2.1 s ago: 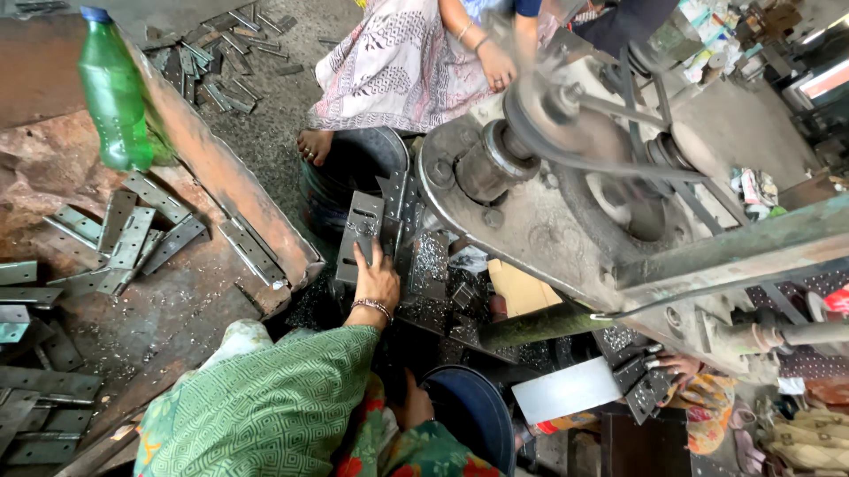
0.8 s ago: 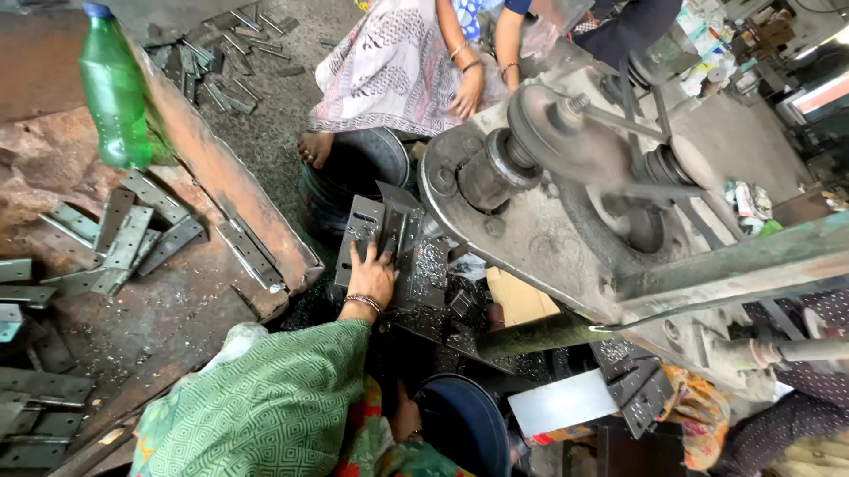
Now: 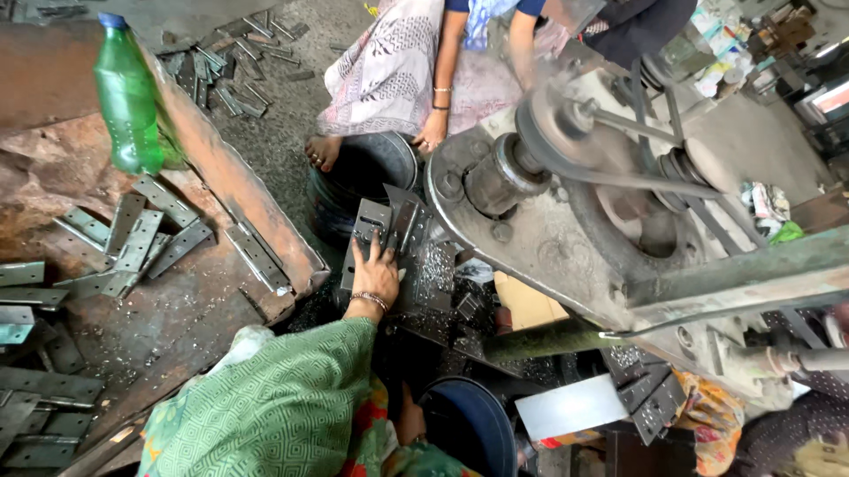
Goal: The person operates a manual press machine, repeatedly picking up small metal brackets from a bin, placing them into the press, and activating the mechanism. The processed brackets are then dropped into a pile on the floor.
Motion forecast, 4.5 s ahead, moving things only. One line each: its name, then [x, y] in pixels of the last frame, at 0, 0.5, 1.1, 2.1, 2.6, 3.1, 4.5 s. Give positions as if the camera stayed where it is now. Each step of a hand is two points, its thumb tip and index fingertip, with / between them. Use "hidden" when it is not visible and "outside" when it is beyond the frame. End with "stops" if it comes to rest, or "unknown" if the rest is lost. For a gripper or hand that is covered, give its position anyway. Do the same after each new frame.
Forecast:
dark steel hinge with holes: [407, 233] [402, 259] [408, 297] [401, 269] [403, 271] [398, 255] [405, 228]
left hand: [398, 270]/[387, 256] [394, 311]/[386, 299] [393, 312]/[397, 298] [393, 311]/[388, 290] [397, 306]/[386, 287] [394, 294]/[383, 283] [404, 268]/[392, 243]
right hand: [375, 413]/[395, 380] [401, 398]/[418, 364] [404, 378]/[423, 348] [403, 383]/[421, 341] [396, 414]/[414, 371] [380, 413]/[401, 375] [380, 407]/[402, 370]

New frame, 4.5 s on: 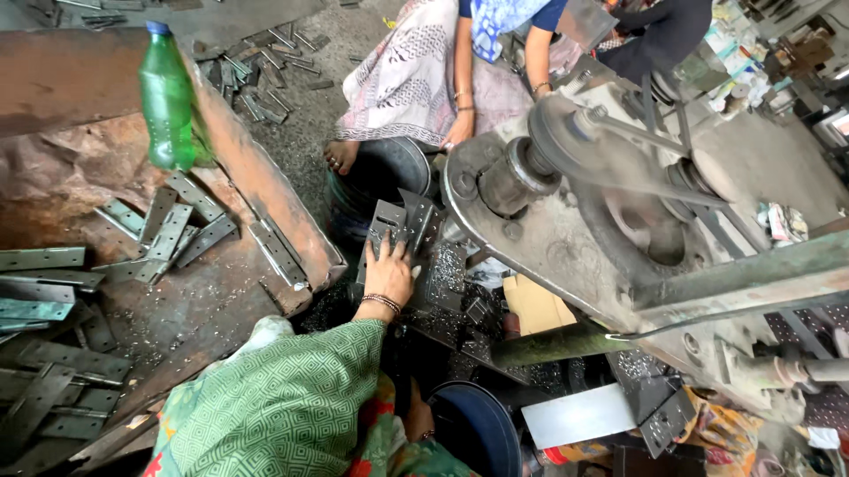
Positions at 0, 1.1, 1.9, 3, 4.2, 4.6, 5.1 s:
dark steel hinge with holes: [277, 253] [273, 261] [272, 261] [259, 259] [404, 266] stops
left hand: [417, 268]/[406, 244] [267, 273]/[260, 240] [272, 301]/[280, 282] [240, 274]/[246, 234] [395, 308]/[388, 295] [401, 304]/[397, 286] [403, 306]/[397, 293]
right hand: [390, 405]/[413, 370] [415, 408]/[433, 365] [400, 398]/[418, 361] [384, 382]/[402, 347] [404, 385]/[423, 348] [404, 404]/[420, 364] [395, 413]/[415, 373]

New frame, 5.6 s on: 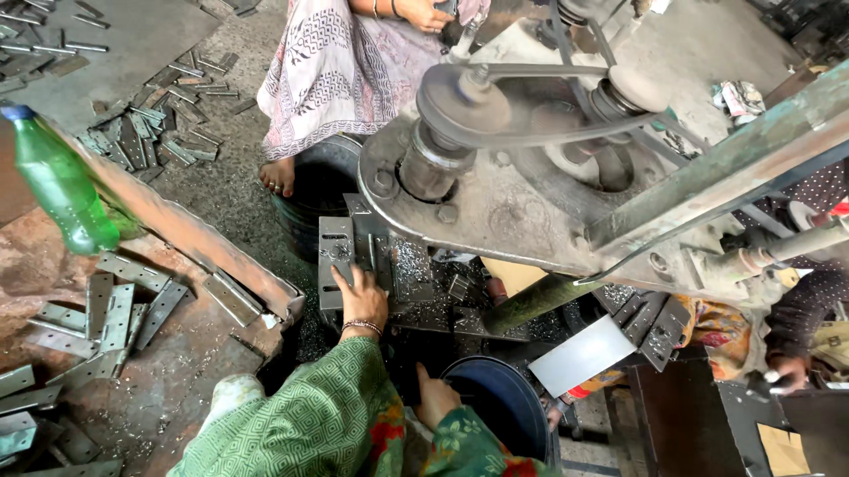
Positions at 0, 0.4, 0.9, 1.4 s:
dark steel hinge with holes: [373, 258] [375, 260] [377, 248] [383, 236]
left hand: [380, 301]/[368, 294] [376, 301]/[367, 291] [374, 283]/[370, 276] [386, 291]/[376, 280]
right hand: [416, 407]/[422, 361] [412, 401]/[413, 363] [399, 389]/[402, 350] [408, 402]/[414, 359]

